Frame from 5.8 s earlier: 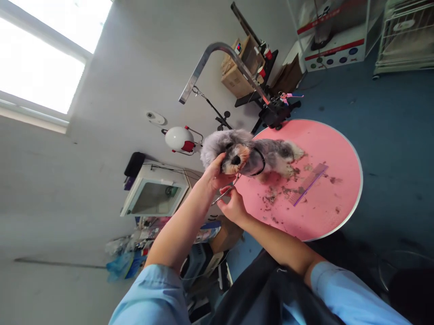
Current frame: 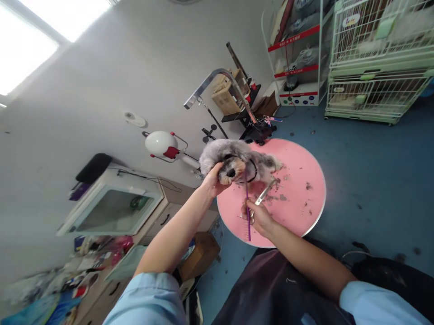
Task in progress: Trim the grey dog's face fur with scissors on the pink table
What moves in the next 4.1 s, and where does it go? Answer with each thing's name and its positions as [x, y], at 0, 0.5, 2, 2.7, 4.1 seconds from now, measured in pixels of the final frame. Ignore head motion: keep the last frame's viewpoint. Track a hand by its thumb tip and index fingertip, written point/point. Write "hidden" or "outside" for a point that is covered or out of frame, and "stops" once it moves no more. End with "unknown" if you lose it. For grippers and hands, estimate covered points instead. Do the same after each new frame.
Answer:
silver grooming scissors: [262, 196] [260, 198] [228, 196] [222, 204] [223, 205]
purple comb: [248, 209] [246, 212] [285, 203] stops
right hand: [242, 197]/[246, 205] [243, 201]/[245, 208] [212, 210]/[220, 202] [207, 221]/[215, 210] [214, 223]/[217, 212]

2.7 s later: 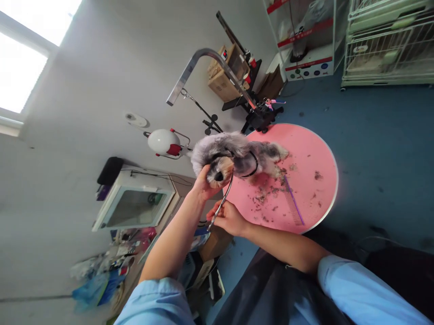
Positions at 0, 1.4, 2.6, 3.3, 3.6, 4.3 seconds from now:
silver grooming scissors: [222, 202] [224, 203] [240, 193] [244, 190] [244, 189] [244, 151]
right hand: [206, 222]/[215, 209] [214, 222]/[217, 210] [244, 202]/[237, 198] [249, 198]/[241, 197] [245, 198]/[241, 194] [228, 158]/[234, 164]

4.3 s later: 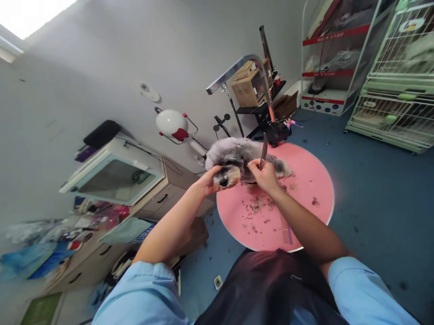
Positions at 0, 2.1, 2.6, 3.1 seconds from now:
silver grooming scissors: [262, 159] [230, 186] stops
right hand: [246, 161]/[248, 169] [222, 197]/[224, 189] stops

